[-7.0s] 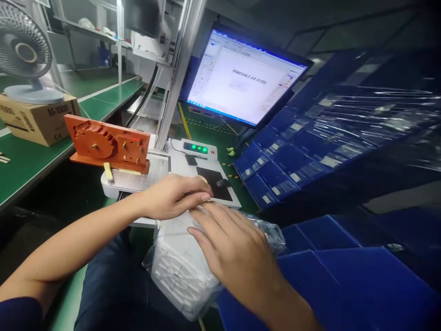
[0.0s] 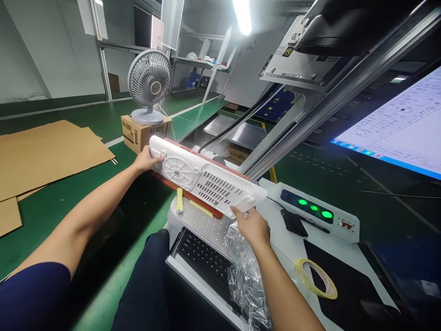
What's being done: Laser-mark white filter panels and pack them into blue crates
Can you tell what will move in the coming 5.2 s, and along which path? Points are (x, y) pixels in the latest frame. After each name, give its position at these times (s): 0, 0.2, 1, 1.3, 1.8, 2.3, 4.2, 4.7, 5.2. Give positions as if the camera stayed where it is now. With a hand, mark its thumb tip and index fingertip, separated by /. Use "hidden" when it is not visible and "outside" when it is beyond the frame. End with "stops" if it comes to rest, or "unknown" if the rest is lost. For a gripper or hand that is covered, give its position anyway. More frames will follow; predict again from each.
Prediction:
clear plastic bag: (247, 274) (250, 278) (253, 270) (254, 268) (253, 264) (255, 266) hidden hidden hidden
left hand: (163, 160)/(152, 150) (165, 160)/(151, 137) (185, 164)/(182, 145) (185, 164)/(182, 146) (186, 164)/(181, 146) (186, 165)/(182, 146) outside/(264, 321) (254, 320)/(257, 314) (228, 261)/(230, 243)
right hand: (234, 206)/(239, 209) (236, 205)/(243, 207) (237, 198)/(242, 196) (234, 196)/(236, 189) (233, 196)/(236, 191) (235, 203)/(241, 203) unknown

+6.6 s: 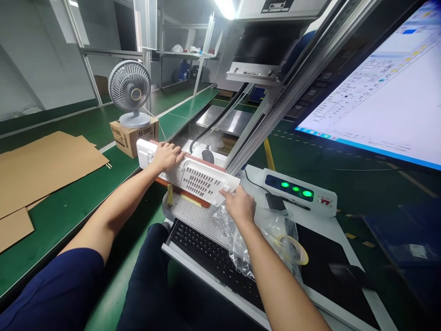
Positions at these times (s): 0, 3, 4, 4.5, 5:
clear plastic bag: (258, 241) outside (182, 299) (67, 322) outside
left hand: (185, 153)/(179, 154) outside (131, 261)/(151, 259) unknown
right hand: (223, 190)/(230, 190) (219, 295)/(218, 283) (216, 306)/(210, 299) (134, 322)/(140, 273) (117, 315)/(118, 293)

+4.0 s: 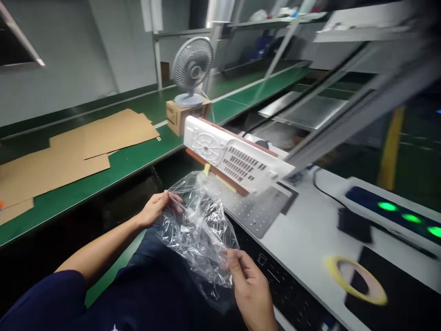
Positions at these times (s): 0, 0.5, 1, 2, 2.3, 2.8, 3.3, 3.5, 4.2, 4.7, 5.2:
clear plastic bag: (198, 234) (142, 202) (115, 217) (174, 261) (166, 251) (171, 233) (170, 232) (173, 237) (166, 235) (171, 233) (212, 246)
left hand: (169, 191)/(181, 202) (59, 193)/(76, 198) (52, 185)/(49, 196) (156, 216)/(161, 208) (147, 202)/(148, 201) (137, 210)/(144, 202) (147, 221)/(145, 202) (149, 210)/(155, 203) (135, 207)/(141, 204) (147, 207)/(154, 202) (190, 140)/(180, 132)
right hand: (227, 252)/(222, 254) (160, 239)/(168, 217) (150, 229)/(151, 222) (158, 213)/(157, 213) (171, 237)/(172, 216) (183, 213)/(179, 212) (160, 218)/(160, 221) (164, 221)/(165, 216) (176, 221)/(176, 220) (186, 216)/(190, 217) (254, 183)/(276, 190)

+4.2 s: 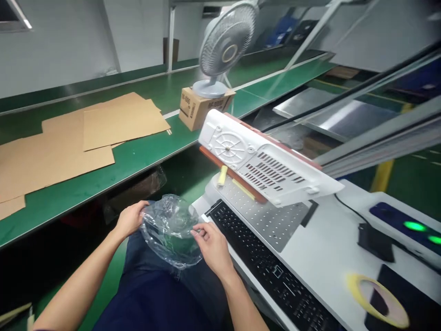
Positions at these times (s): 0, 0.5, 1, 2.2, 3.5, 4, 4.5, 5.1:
white slotted filter panel: (255, 159) (255, 159) (257, 158) (256, 158) (192, 209) (190, 212) (194, 208) (193, 207)
clear plastic bag: (171, 232) (178, 231) (217, 246) stops
left hand: (145, 209)/(150, 205) (158, 210)/(165, 204) (209, 137)/(196, 125) (217, 135)/(208, 129) (113, 171)/(100, 157) (105, 176)/(93, 167) (103, 177)/(94, 167) (102, 179)/(94, 167)
right hand: (194, 230)/(192, 229) (208, 228)/(211, 228) (288, 196)/(308, 203) (288, 192)/(284, 196) unknown

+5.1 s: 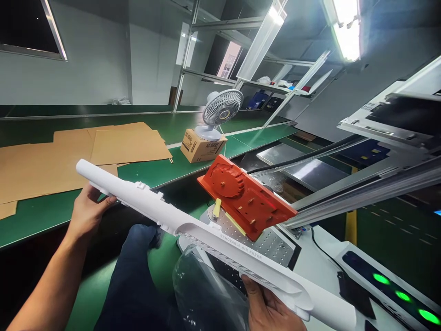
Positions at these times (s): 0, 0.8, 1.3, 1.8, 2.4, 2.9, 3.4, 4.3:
white slotted filter panel: (196, 234) (186, 233) (147, 225) (135, 228) (121, 232) (116, 232) (116, 241) (118, 259)
clear plastic bag: (208, 292) (208, 292) (208, 292) (208, 292) (200, 278) (186, 260) (177, 261) (172, 224)
left hand: (120, 196)/(110, 182) (118, 195)/(109, 184) (88, 218)/(80, 200) unknown
right hand: (240, 278)/(243, 274) (237, 275)/(240, 273) (215, 252)/(214, 255) (182, 210)/(188, 201) (179, 230)/(186, 240) (172, 249)/(180, 233) (166, 239)/(170, 238) (176, 208)/(177, 214)

